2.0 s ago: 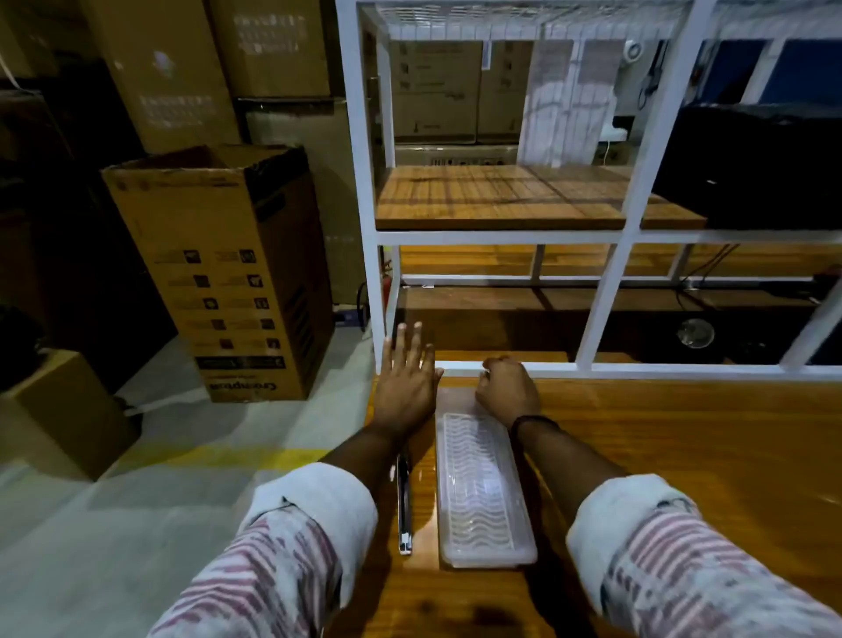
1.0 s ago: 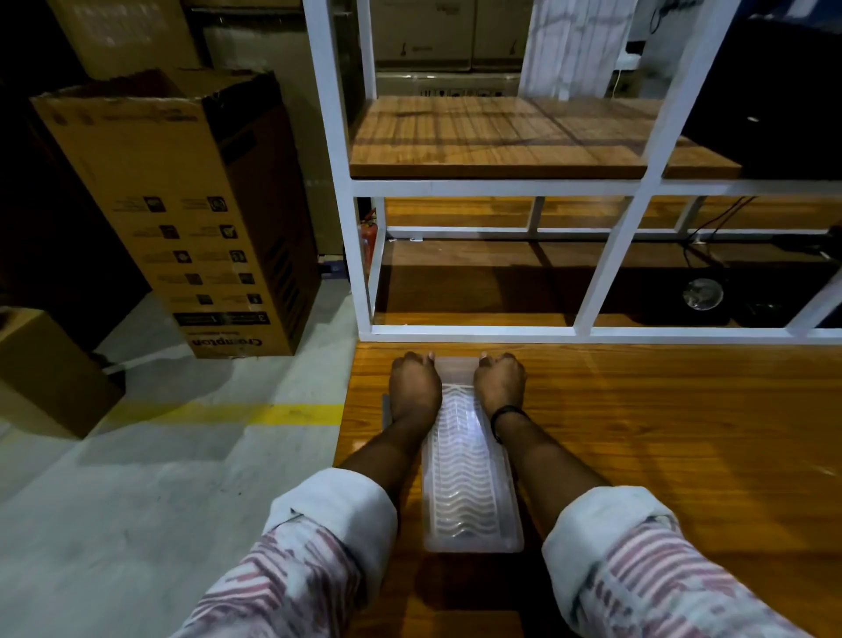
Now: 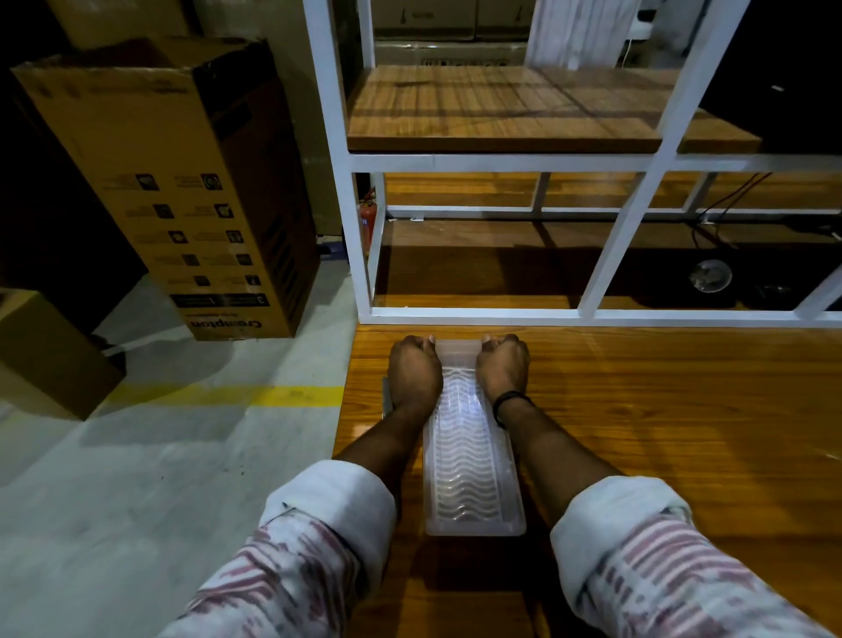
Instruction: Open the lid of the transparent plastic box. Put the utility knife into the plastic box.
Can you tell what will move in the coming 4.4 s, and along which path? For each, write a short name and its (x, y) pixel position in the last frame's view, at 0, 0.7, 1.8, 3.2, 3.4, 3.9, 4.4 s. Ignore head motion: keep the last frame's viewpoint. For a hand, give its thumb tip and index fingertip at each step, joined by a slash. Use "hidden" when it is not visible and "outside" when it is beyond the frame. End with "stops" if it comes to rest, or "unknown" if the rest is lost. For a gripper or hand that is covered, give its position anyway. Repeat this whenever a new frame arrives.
transparent plastic lid: (470, 433) (469, 432) (469, 431) (465, 431) (465, 430) (500, 413) (549, 430)
left hand: (427, 332)/(430, 346) (428, 331)/(429, 346) (402, 382)/(415, 397) (420, 429)/(429, 405) (423, 428)/(430, 406) stops
right hand: (490, 334)/(500, 343) (491, 333)/(495, 341) (497, 384)/(502, 401) (415, 461)/(486, 401) (415, 457)/(482, 400) (505, 405)/(493, 420) (584, 440)/(582, 406)

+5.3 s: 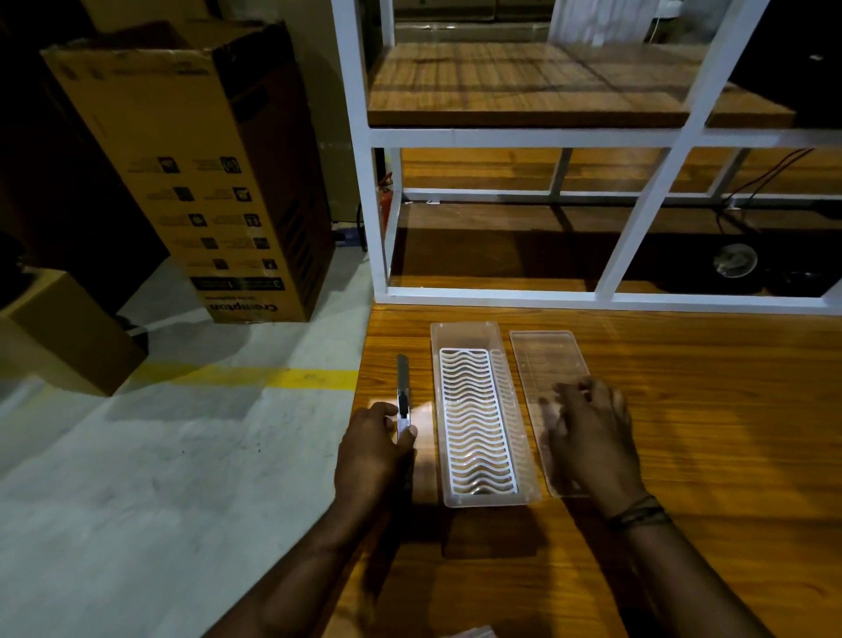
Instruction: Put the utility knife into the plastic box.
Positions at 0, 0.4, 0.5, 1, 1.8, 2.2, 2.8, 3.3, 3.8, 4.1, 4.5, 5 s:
silver utility knife: (404, 418) (399, 419) (400, 419) (409, 415) (433, 390) (466, 393) (477, 391) (475, 390) (475, 383) (474, 386) (466, 406) (463, 415)
left hand: (416, 427)/(397, 414) (416, 428)/(386, 425) (415, 429)/(388, 428) (415, 429)/(401, 441) (447, 406)/(441, 413) (487, 431)/(462, 393) (495, 491)/(477, 390) (496, 462)/(472, 372) (494, 460)/(473, 372) (493, 465)/(473, 378) (462, 459)/(444, 394) (461, 462)/(440, 392)
right hand: (557, 420)/(556, 394) (531, 418)/(515, 396) (536, 416)/(518, 395) (544, 419)/(527, 402) (484, 368)/(474, 373) (473, 363)/(465, 377) (481, 365)/(472, 360) (477, 387)/(467, 370) (473, 407)/(462, 382) (473, 413)/(463, 384) (466, 437)/(464, 383) (458, 457)/(466, 417)

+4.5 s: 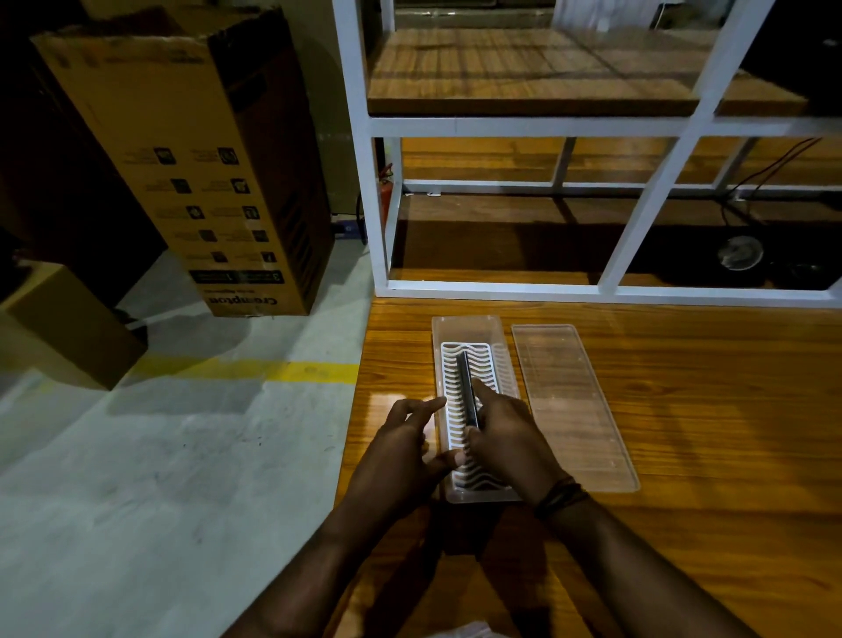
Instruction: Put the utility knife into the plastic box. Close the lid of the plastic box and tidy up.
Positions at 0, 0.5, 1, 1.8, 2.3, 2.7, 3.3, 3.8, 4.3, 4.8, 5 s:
transparent plastic lid: (570, 403) (570, 403) (570, 403) (566, 402) (549, 397) (512, 382) (486, 398) (477, 400) stops
left hand: (464, 455)/(446, 388) (463, 457)/(443, 387) (459, 459)/(450, 387) (454, 457)/(449, 386) (448, 459)/(441, 389) (450, 458)/(445, 389) (450, 464)/(441, 397) (457, 466)/(444, 396) (460, 479)/(447, 433) (455, 487)/(450, 435) (449, 458)/(449, 434)
right hand: (469, 432)/(466, 378) (460, 452)/(468, 411) (443, 442)/(481, 388) (547, 440)/(612, 407) (547, 417)/(555, 378) (499, 404)/(505, 370) (453, 429)/(492, 378) (446, 432)/(482, 386) (517, 441)/(526, 461) (528, 482)/(528, 473) (524, 456)/(524, 457)

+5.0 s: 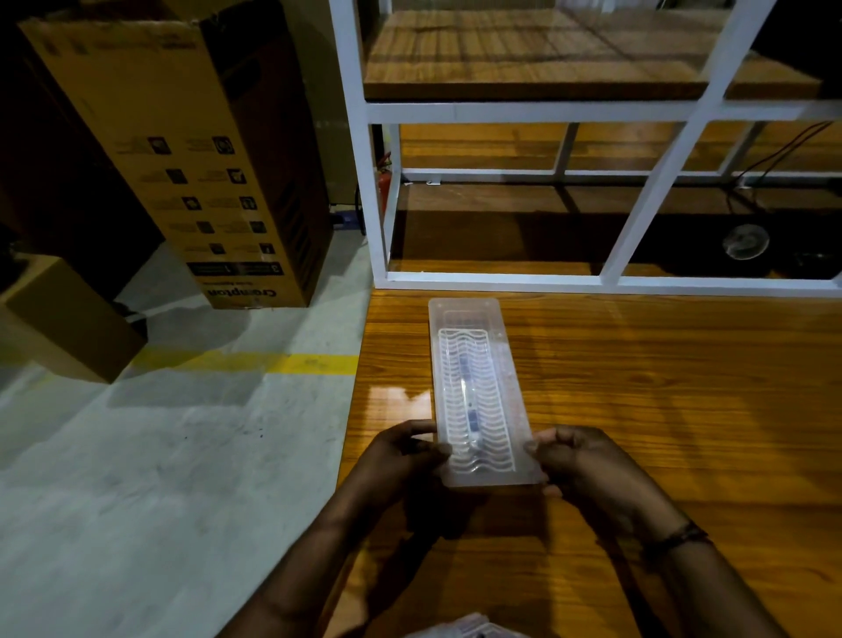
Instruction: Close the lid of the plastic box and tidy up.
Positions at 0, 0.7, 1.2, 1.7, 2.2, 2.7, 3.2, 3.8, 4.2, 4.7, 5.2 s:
left hand: (449, 452)/(449, 428) (437, 391)/(434, 378) (439, 370)/(426, 330) (438, 370)/(429, 310) (437, 375)/(430, 312) (435, 377)/(427, 311) (432, 377)/(423, 307) (435, 378)/(426, 307) (438, 372)/(430, 307) (438, 372)/(433, 308) (445, 380)/(441, 337)
right hand: (525, 449)/(525, 450) (514, 393)/(509, 384) (509, 373)/(514, 332) (505, 365)/(493, 320) (504, 365)/(493, 317) (498, 362)/(491, 309) (500, 366)/(492, 309) (494, 370)/(492, 313) (484, 366)/(491, 304) (483, 365)/(492, 306) (499, 390)/(496, 368)

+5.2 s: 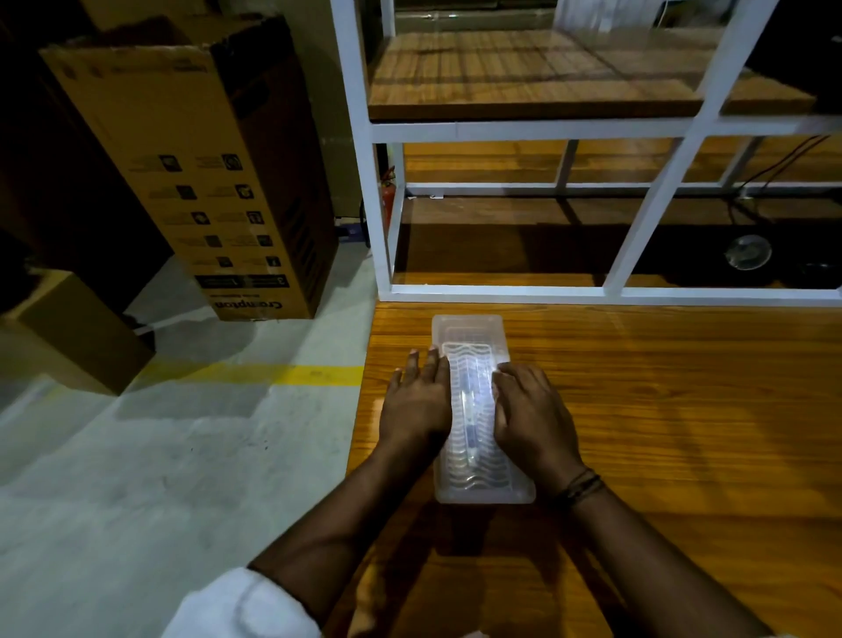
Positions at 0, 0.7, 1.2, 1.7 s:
left hand: (449, 392)/(444, 349) (454, 403)/(443, 363) (465, 413)/(445, 370) (463, 397)/(445, 353)
right hand: (502, 402)/(500, 380) (483, 421)/(495, 384) (482, 426)/(495, 386) (485, 403)/(490, 370)

